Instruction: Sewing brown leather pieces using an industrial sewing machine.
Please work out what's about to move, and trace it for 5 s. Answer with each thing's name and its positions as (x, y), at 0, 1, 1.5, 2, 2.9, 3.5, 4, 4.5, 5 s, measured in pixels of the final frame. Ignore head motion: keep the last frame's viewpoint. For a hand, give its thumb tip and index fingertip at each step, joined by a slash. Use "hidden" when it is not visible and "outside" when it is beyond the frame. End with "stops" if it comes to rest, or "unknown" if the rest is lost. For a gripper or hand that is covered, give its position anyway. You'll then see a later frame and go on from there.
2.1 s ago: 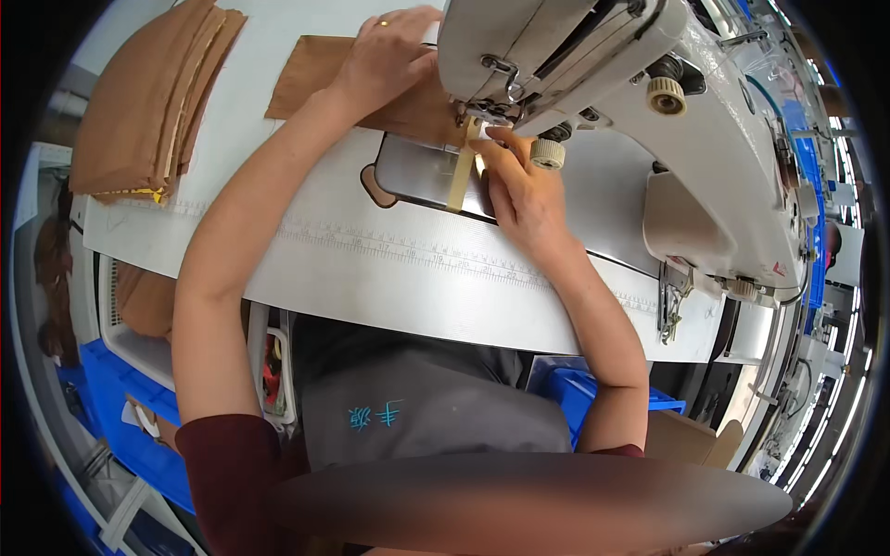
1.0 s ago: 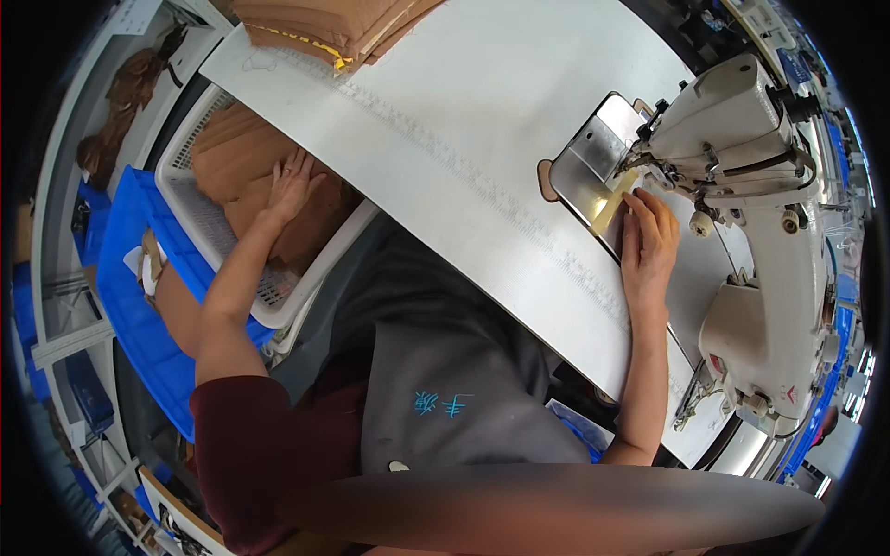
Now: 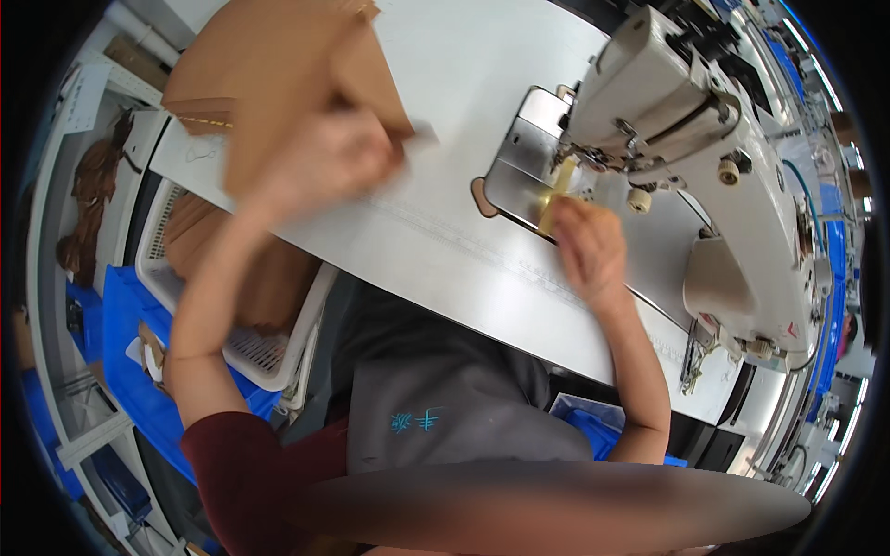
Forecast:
brown leather piece: (313, 111) (444, 198) (447, 201) (447, 199) (438, 192) (453, 156) (456, 147) (465, 121) (478, 98)
left hand: (379, 153)/(375, 157) (464, 196)/(464, 183) (497, 181)/(479, 168) (495, 173)/(478, 164) (502, 220)/(524, 200) (520, 181)/(537, 159) (523, 175)/(540, 154) (529, 148)/(540, 137) (541, 124)/(540, 115)
right hand: (556, 229)/(552, 209) (536, 260)/(526, 226) (543, 256)/(539, 227) (548, 246)/(548, 220) (543, 251)/(533, 214) (562, 211)/(546, 176) (563, 206)/(552, 173) (559, 221)/(542, 199) (570, 190)/(558, 163)

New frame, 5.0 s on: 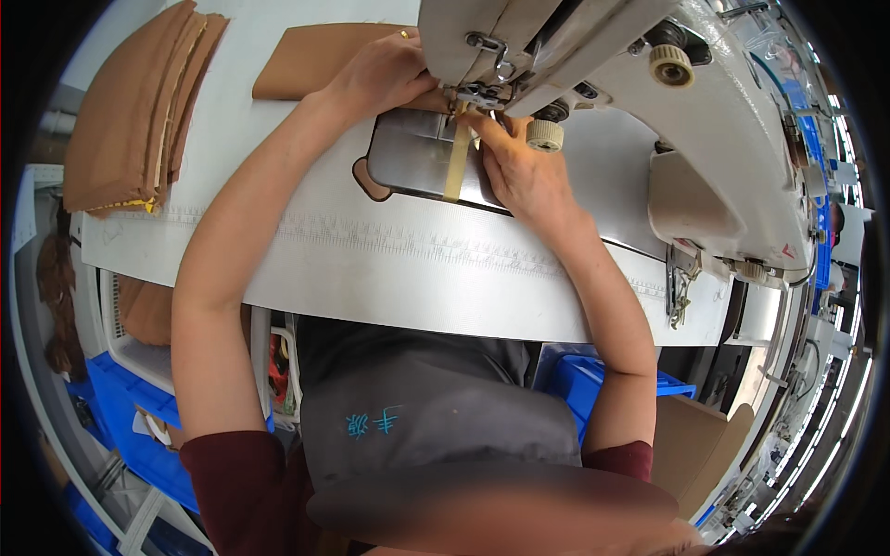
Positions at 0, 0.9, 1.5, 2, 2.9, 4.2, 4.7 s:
brown leather piece: (359, 67) (339, 222) (342, 246) (336, 248) (341, 215) (346, 177) (347, 155)
metal thread snips: (670, 279) (670, 279) (665, 271) (457, 149) (640, 220) stops
left hand: (438, 73)/(436, 63) (337, 258)/(354, 199) (335, 278)/(359, 228) (324, 262)/(349, 232) (391, 152)/(385, 142) (415, 152)/(431, 131) (420, 134)/(442, 112)
right hand: (488, 138)/(464, 112) (509, 132)/(495, 120) (658, 278)/(663, 266) (460, 161)/(465, 135) (471, 298)/(437, 270) (480, 166)/(457, 133) (476, 153)/(461, 121)

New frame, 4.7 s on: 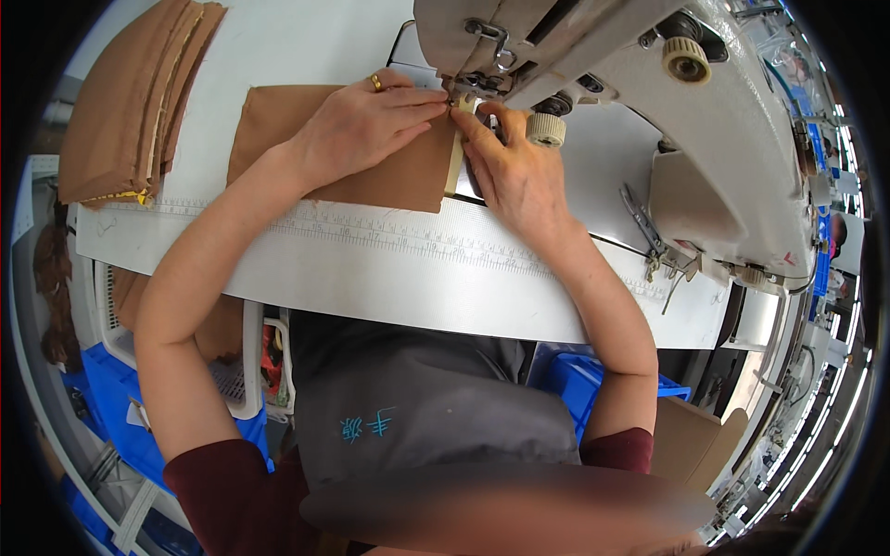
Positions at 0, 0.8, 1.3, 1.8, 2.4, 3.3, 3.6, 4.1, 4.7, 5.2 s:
brown leather piece: (342, 146) (353, 86) (353, 75) (354, 68) (357, 69) (205, 311) (217, 320) (217, 329) stops
brown leather piece: (114, 103) (114, 103) (114, 103) (114, 103) (114, 103) (114, 103) (114, 103) (127, 111) (320, 178) (322, 212)
left hand: (417, 126)/(440, 103) (432, 74)/(437, 64) (434, 62)/(431, 58) (423, 60)/(427, 47) (397, 26)/(400, 4) (183, 268)/(179, 261) (222, 273)/(215, 251) (112, 104)/(117, 102) (357, 250)/(357, 209) (338, 312)/(344, 301)
right hand: (474, 145)/(459, 113) (481, 153)/(460, 129) (484, 147)/(459, 121) (476, 150)/(460, 121) (475, 156)/(468, 133) (499, 137)/(485, 118) (503, 143)/(491, 124) (506, 140)/(496, 123) (479, 194)/(475, 181) (436, 236)/(423, 206)

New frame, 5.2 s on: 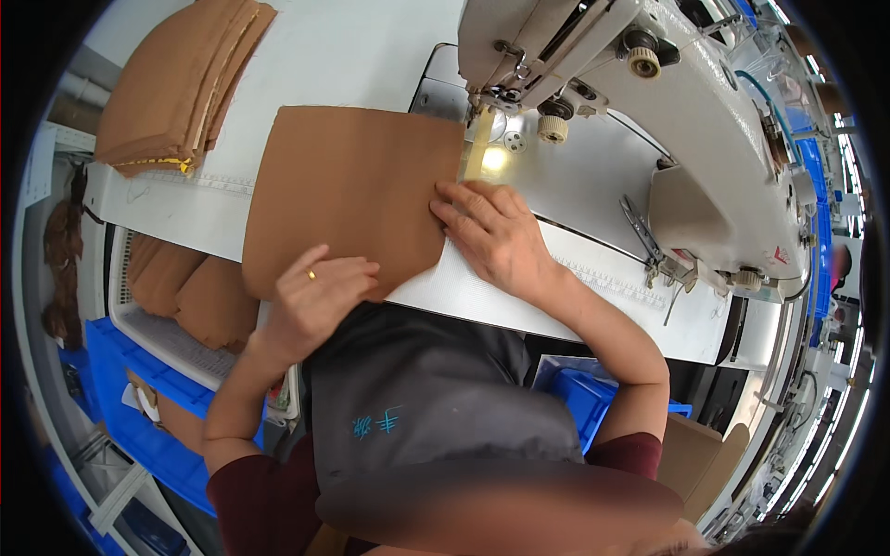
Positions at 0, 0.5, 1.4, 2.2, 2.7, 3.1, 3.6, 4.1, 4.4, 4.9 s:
brown leather piece: (355, 199) (370, 163) (368, 167) (368, 143) (373, 131) (376, 130) (390, 84) (393, 69) (373, 166) (374, 186)
left hand: (358, 293)/(365, 283) (418, 129)/(400, 123) (425, 123)/(402, 118) (448, 152)/(466, 125) (453, 137)/(464, 116) (453, 136)/(464, 115) (463, 88)/(463, 83) (462, 64)/(461, 60) (362, 137)/(358, 126) (330, 172)/(330, 127)
right hand: (455, 232)/(446, 203) (469, 232)/(457, 207) (487, 205)/(481, 175) (491, 186)/(471, 153) (496, 173)/(476, 140) (485, 205)/(463, 176) (496, 160)/(479, 137) (503, 148)/(492, 123) (510, 154)/(507, 134) (529, 183)/(522, 156)

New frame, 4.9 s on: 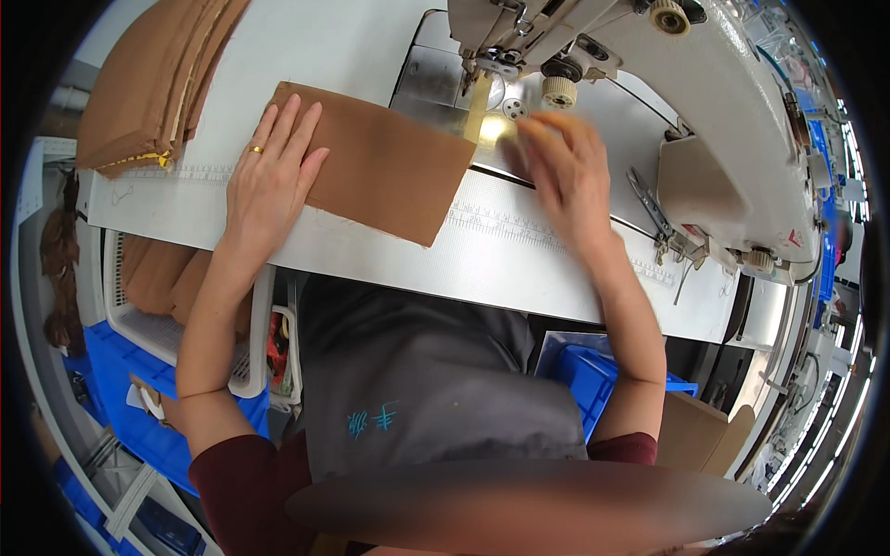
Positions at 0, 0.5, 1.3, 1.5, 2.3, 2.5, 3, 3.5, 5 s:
brown leather piece: (364, 164) (357, 163) (362, 161) (363, 160) (363, 159) (364, 158) (363, 158) (363, 155) (365, 136)
left hand: (316, 153)/(312, 105) (415, 118)/(410, 108) (429, 124)/(423, 118) (426, 125)/(425, 116) (431, 119)/(426, 113) (431, 127)/(429, 117) (434, 123)/(429, 115) (436, 163)/(449, 145) (442, 131)/(455, 104)
right hand: (530, 155)/(523, 126) (489, 261)/(466, 226) (466, 248)/(443, 219) (481, 244)/(462, 213) (472, 269)/(443, 236) (471, 267)/(441, 235) (469, 266)/(441, 236) (478, 253)/(452, 221) (502, 142)/(477, 108)

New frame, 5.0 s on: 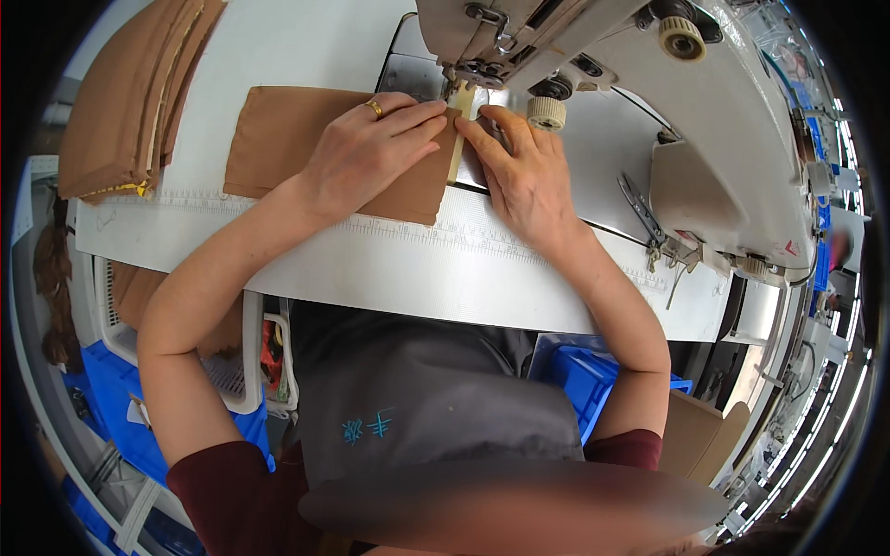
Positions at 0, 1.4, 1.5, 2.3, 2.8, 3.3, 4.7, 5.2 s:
brown leather piece: (343, 153) (350, 75) (352, 66) (350, 58) (349, 59) (359, 53) (195, 319) (171, 351)
left hand: (423, 143)/(436, 115) (432, 67)/(430, 59) (431, 58)/(428, 52) (437, 58)/(432, 51) (438, 63)/(439, 49) (442, 58)/(452, 35) (181, 265)/(176, 253) (108, 193)/(117, 173)
right hand: (485, 153)/(459, 119) (478, 154)/(452, 130) (480, 147)/(458, 120) (484, 136)/(459, 106) (485, 132)/(460, 105) (472, 139)/(463, 117) (495, 113)/(478, 94) (501, 121)/(492, 101)

